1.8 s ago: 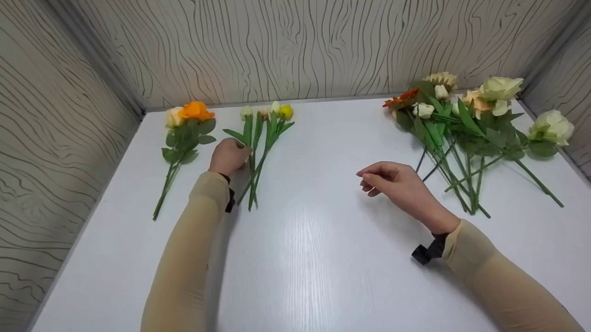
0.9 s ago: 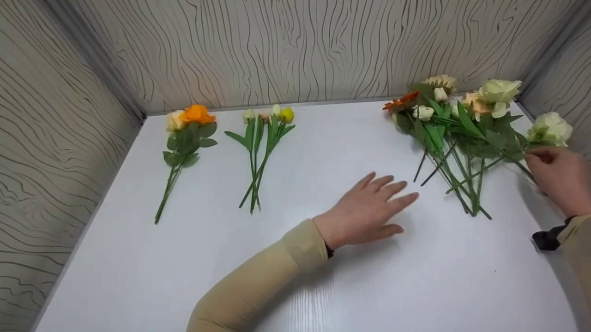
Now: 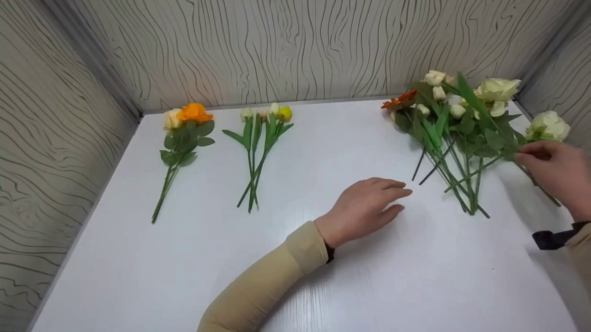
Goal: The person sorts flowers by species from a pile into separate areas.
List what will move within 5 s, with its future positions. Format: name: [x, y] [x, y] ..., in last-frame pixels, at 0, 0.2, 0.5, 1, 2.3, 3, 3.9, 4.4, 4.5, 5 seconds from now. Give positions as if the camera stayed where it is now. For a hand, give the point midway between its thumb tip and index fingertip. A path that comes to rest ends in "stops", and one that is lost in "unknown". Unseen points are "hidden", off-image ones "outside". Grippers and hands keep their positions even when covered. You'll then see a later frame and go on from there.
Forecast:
pink and cream tulip: [490, 124] [442, 127] [348, 131] [330, 128] [244, 143] [251, 149] stops
left hand: [413, 208] [393, 186] [364, 158] [352, 151] [255, 159] [255, 163] [337, 167] [415, 217] [425, 225] [436, 237]
right hand: [519, 163] [464, 169] [387, 179] [369, 183] [367, 179] [367, 180] [413, 168] [511, 160] [508, 164] [500, 164]

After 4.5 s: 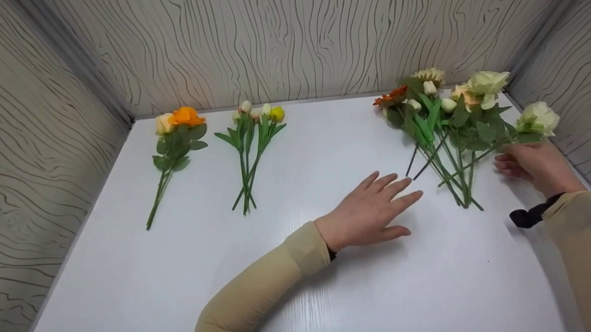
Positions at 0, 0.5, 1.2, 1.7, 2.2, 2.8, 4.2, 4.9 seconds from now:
ruffled white rose: [501, 143] [498, 144] [469, 117] [381, 116] [385, 126] [377, 130] [168, 162] [169, 161]
left hand: [419, 220] [431, 232] [396, 192] [378, 195] [378, 197] [377, 188] [177, 195] [277, 171]
right hand: [500, 156] [492, 156] [463, 135] [385, 137] [390, 137] [383, 141] [374, 149] [444, 139]

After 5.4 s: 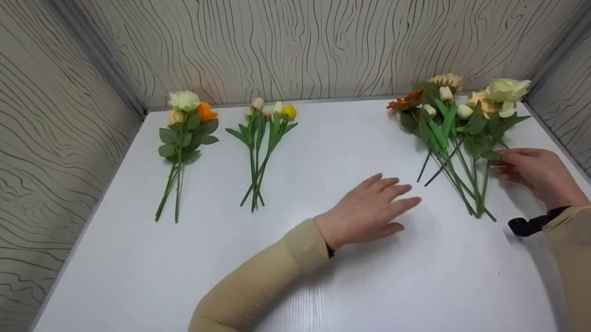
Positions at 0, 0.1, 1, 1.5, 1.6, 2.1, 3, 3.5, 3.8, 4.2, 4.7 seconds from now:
white rose with drooping petal: [492, 140] [492, 140] [537, 131] [437, 120] [415, 121] [413, 137] [356, 134] [190, 138] [179, 150] [182, 151] [188, 158]
left hand: [416, 221] [432, 230] [435, 220] [413, 192] [404, 188] [398, 205] [350, 175] [195, 167] [175, 179] stops
right hand: [503, 159] [500, 163] [523, 155] [432, 147] [414, 147] [420, 141] [403, 143] [396, 148] stops

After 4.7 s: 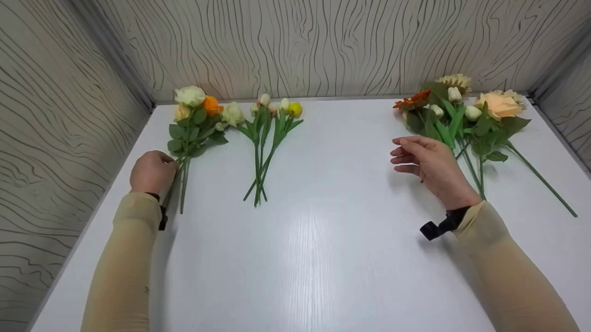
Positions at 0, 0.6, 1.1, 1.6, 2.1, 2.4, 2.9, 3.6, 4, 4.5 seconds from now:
peach rose: [482, 143] [482, 143] [482, 143] [482, 143] [481, 140] [484, 142] [454, 120] [426, 132] [413, 134] [353, 126]
left hand: [182, 173] [187, 174] [210, 151] [357, 187] [429, 229] [424, 226] [412, 200] [401, 208] [397, 196] [338, 173]
right hand: [402, 150] [403, 151] [442, 144] [502, 154] [485, 177] [487, 172] [454, 149] [435, 137] [425, 142] [410, 146]

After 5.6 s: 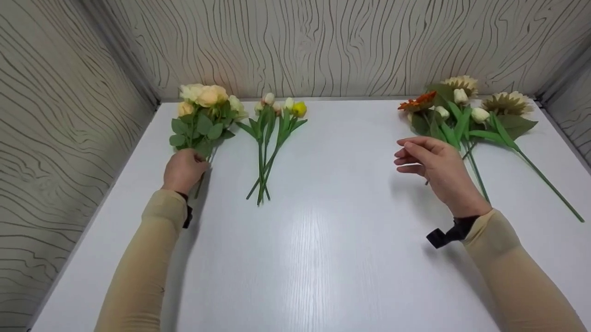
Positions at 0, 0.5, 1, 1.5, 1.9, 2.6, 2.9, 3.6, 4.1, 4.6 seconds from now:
white tulip: [523, 155] [523, 155] [523, 155] [523, 155] [523, 155] [526, 149] [484, 142] [400, 126] [398, 138] [395, 138]
left hand: [214, 175] [214, 174] [211, 168] [282, 154] [389, 207] [434, 234] [424, 215] [399, 187] [386, 190] [383, 186]
right hand: [408, 153] [406, 154] [406, 155] [478, 146] [542, 167] [548, 177] unknown

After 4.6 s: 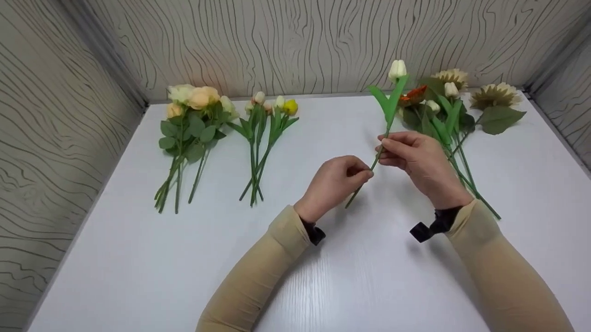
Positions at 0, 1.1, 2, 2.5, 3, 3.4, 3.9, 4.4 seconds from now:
white tulip: [385, 136] [255, 145] stops
cream tulip with pink blush: [458, 141] [458, 141] [458, 141] [458, 141] [466, 142] [477, 134] [404, 119] [411, 135]
left hand: [376, 182] [259, 170] [325, 178] [423, 226] [428, 228] [420, 210] [400, 186] [390, 202]
right hand: [387, 150] [383, 152] [410, 151] [469, 159] [472, 163] [475, 155] [405, 144] [418, 134]

